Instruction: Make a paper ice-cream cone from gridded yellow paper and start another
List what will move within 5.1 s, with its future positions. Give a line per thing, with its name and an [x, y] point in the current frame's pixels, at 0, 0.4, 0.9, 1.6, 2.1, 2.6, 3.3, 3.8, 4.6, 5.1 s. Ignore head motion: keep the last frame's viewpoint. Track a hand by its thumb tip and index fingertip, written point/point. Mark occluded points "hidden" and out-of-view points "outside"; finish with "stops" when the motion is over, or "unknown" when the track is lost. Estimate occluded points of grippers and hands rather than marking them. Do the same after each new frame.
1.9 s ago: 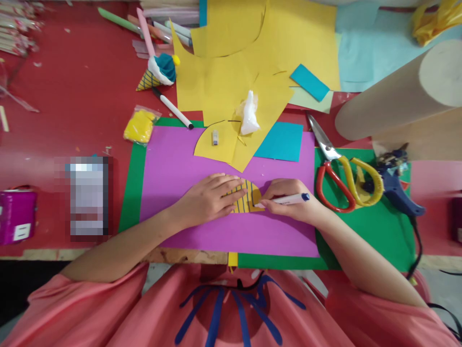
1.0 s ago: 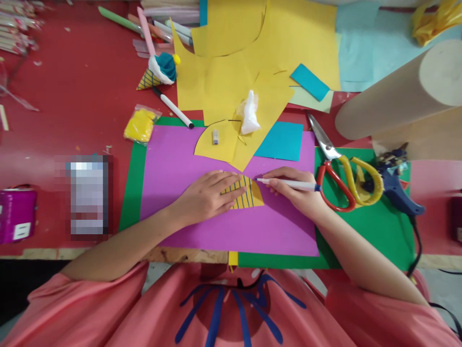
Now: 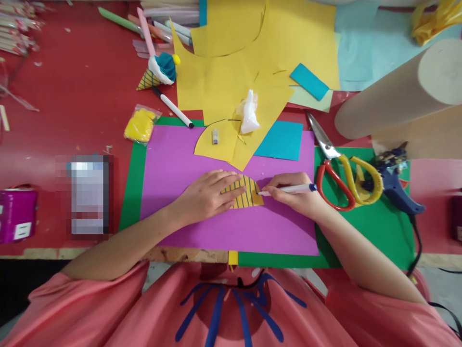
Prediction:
white marker with blue end: [287, 190] [287, 195] [287, 195] [305, 170] [296, 173] [281, 178] [282, 180] [284, 186] [286, 196] [285, 201]
right hand: [264, 189]/[266, 196] [265, 195]/[271, 204] [266, 198]/[270, 206] [292, 161]/[279, 160] [281, 167]/[275, 165] [267, 173]/[260, 173] [266, 175]/[260, 177] [267, 183]/[265, 189] [267, 196]/[271, 206] [268, 203]/[270, 212]

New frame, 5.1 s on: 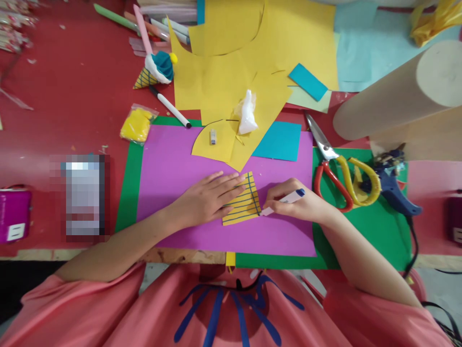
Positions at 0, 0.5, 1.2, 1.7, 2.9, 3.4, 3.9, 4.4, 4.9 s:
white marker with blue end: [282, 202] [286, 193] [278, 182] [279, 185] [279, 203] [278, 205] [284, 187] [281, 180] [278, 180]
right hand: [266, 205]/[268, 213] [270, 190]/[268, 198] [264, 180]/[260, 175] [263, 185]/[259, 182] [263, 205]/[269, 212] [263, 209]/[268, 214] [270, 184]/[268, 190] [271, 176]/[265, 171] [267, 178]/[263, 174]

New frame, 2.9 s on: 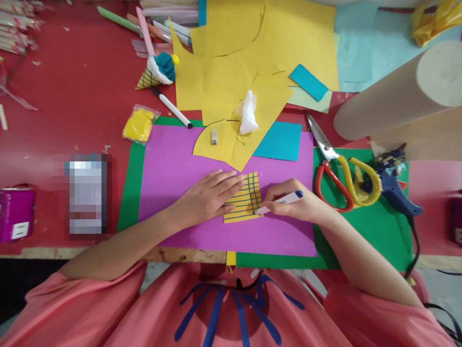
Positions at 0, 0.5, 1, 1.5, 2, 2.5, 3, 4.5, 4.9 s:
fan-shaped yellow paper piece with drawn grid lines: [244, 200] [244, 200] [245, 199] [251, 198] [251, 198] [250, 198] [250, 198] [250, 197] [253, 195]
white marker with blue end: [279, 202] [279, 205] [285, 187] [282, 179] [279, 180] [280, 185] [281, 189] [285, 186] [278, 181]
left hand: [235, 206]/[246, 184] [235, 206]/[246, 184] [233, 208]/[245, 184] [231, 216]/[247, 200] [232, 218]/[246, 200] [231, 211]/[248, 198] [231, 211]/[247, 194] stops
right hand: [263, 205]/[270, 212] [263, 208]/[269, 213] [271, 184]/[269, 189] [272, 176]/[266, 171] [268, 178]/[263, 174] [269, 183]/[265, 182] [270, 187]/[268, 191] [276, 181]/[270, 188] [268, 178]/[264, 174]

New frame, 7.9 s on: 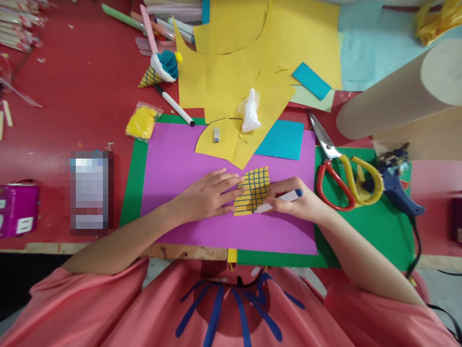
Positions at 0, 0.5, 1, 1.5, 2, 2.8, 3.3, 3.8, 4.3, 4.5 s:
white marker with blue end: [279, 202] [286, 180] [279, 182] [279, 185] [282, 191] [282, 197] [281, 203] [281, 205] [291, 186] [286, 185]
right hand: [267, 202]/[275, 209] [268, 177]/[263, 169] [261, 177]/[259, 175] [262, 181]/[259, 181] [261, 187]/[264, 192] [262, 195]/[269, 202] [260, 203]/[270, 211] [262, 206]/[271, 214] [276, 178]/[266, 184] [271, 176]/[263, 176]

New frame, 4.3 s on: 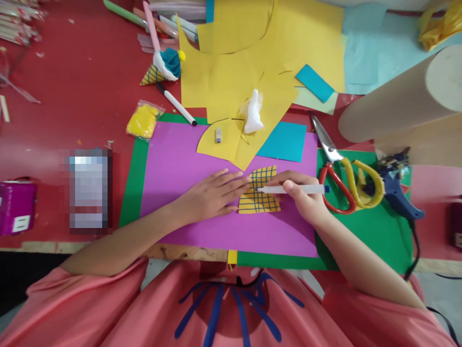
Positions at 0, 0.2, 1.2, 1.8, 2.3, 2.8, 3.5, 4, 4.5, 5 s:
white marker with blue end: [293, 189] [288, 187] [281, 182] [283, 188] [284, 192] [284, 196] [282, 201] [298, 180] [284, 187] [282, 187]
left hand: [236, 205]/[249, 187] [236, 206]/[249, 190] [237, 211]/[250, 198] stops
right hand: [279, 181]/[268, 186] [274, 178]/[265, 178] [266, 177]/[263, 175] [266, 182]/[264, 186] [266, 186]/[269, 195] [265, 192]/[273, 202] [262, 201]/[272, 210] [285, 172]/[270, 173] [263, 181]/[260, 177] [262, 182]/[258, 181]

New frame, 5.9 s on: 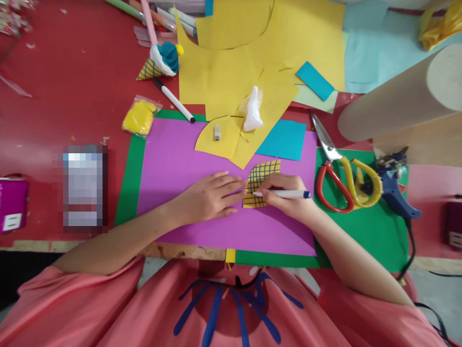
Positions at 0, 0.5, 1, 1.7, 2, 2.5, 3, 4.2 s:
left hand: [236, 208]/[245, 195] [236, 210]/[243, 199] [235, 209]/[244, 199] [236, 210]/[243, 200] [236, 210]/[243, 201] [236, 210]/[242, 202] stops
right hand: [261, 190]/[264, 199] [258, 196]/[268, 205] [260, 201]/[266, 210] [259, 183]/[257, 181] [258, 183]/[256, 182] [259, 188]/[258, 193] [258, 195]/[262, 202] [258, 188]/[254, 188]

